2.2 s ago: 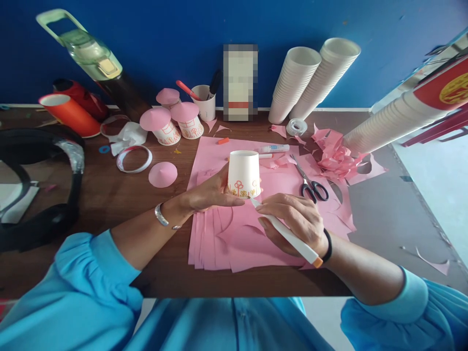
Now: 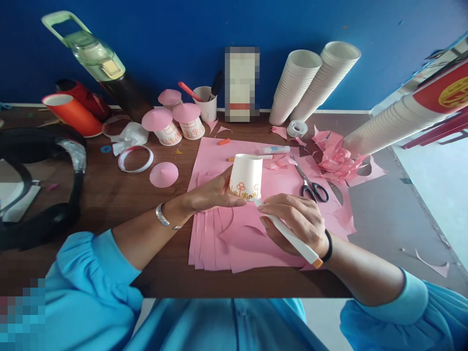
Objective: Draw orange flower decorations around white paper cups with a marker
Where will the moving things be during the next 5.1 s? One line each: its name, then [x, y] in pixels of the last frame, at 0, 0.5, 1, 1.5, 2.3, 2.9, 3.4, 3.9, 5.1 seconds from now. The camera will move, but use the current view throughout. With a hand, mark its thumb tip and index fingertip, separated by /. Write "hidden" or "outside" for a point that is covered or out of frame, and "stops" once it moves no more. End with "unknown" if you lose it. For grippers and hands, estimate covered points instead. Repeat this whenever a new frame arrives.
white marker with orange end: [288, 235] [287, 234] [289, 233] [289, 235] [294, 226] [290, 234] [283, 237] [283, 235] [282, 233]
left hand: [250, 205]/[259, 165] [250, 206]/[261, 166] [250, 206]/[260, 164] [250, 206]/[260, 172] [251, 200]/[258, 165] [258, 209]/[255, 173] [260, 207]/[254, 172] [262, 207]/[256, 176] [265, 209]/[256, 175]
right hand: [264, 213]/[259, 213] [265, 212]/[259, 214] [265, 212]/[260, 210] [264, 213]/[261, 213] [270, 206]/[266, 204] [267, 214]/[262, 211] [260, 217]/[255, 214] [260, 214]/[255, 213] [261, 213]/[253, 210]

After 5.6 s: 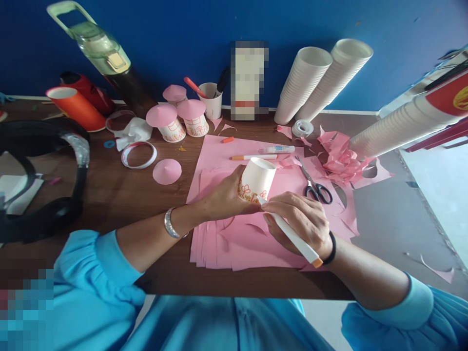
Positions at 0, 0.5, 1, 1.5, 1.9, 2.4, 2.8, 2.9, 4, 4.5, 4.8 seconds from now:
white paper cup with flower drawings: [257, 180] [257, 180] [255, 178] [252, 168] [250, 170] [247, 170] [250, 171] stops
white marker with orange end: [291, 234] [289, 235] [293, 237] [304, 206] [295, 211] [295, 218] [302, 230] [300, 230] [294, 231] stops
left hand: [268, 210]/[259, 174] [269, 207]/[261, 176] [270, 206]/[257, 171] [255, 194]/[259, 167] [258, 199]/[267, 178] [258, 198]/[260, 178] [258, 198]/[261, 171] stops
right hand: [268, 210]/[263, 210] [267, 212]/[262, 213] [269, 218]/[265, 217] [283, 199]/[283, 178] [276, 204]/[273, 185] [275, 210]/[271, 191] [273, 214]/[269, 207] [273, 212]/[269, 207] [271, 210]/[266, 209] stops

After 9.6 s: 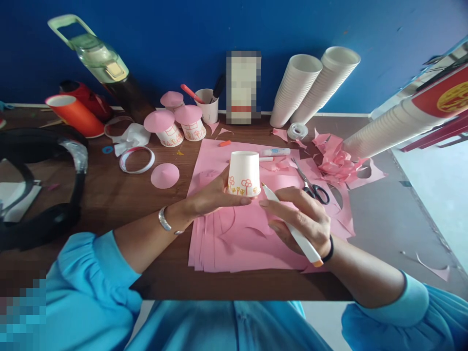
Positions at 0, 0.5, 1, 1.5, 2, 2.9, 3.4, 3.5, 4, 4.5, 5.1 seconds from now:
left hand: [255, 203]/[258, 175] [257, 203]/[256, 183] [258, 204]/[256, 186] [256, 204]/[259, 181] [256, 205]/[258, 180] [257, 205]/[256, 188] [256, 206]/[258, 182] stops
right hand: [271, 217]/[259, 203] [267, 214]/[266, 212] stops

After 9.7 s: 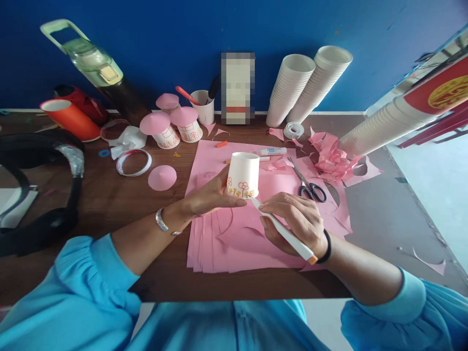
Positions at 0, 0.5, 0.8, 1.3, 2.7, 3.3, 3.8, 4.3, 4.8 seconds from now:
white marker with orange end: [284, 232] [285, 235] [283, 233] [285, 231] [278, 234] [279, 235] [277, 232] [279, 233] [275, 235]
left hand: [251, 206]/[255, 172] [251, 209]/[254, 178] [251, 209]/[254, 174] [252, 209]/[255, 177] [255, 209]/[253, 176] [258, 208]/[250, 174] [261, 209]/[252, 176] [258, 207]/[255, 174] [257, 203]/[250, 172]

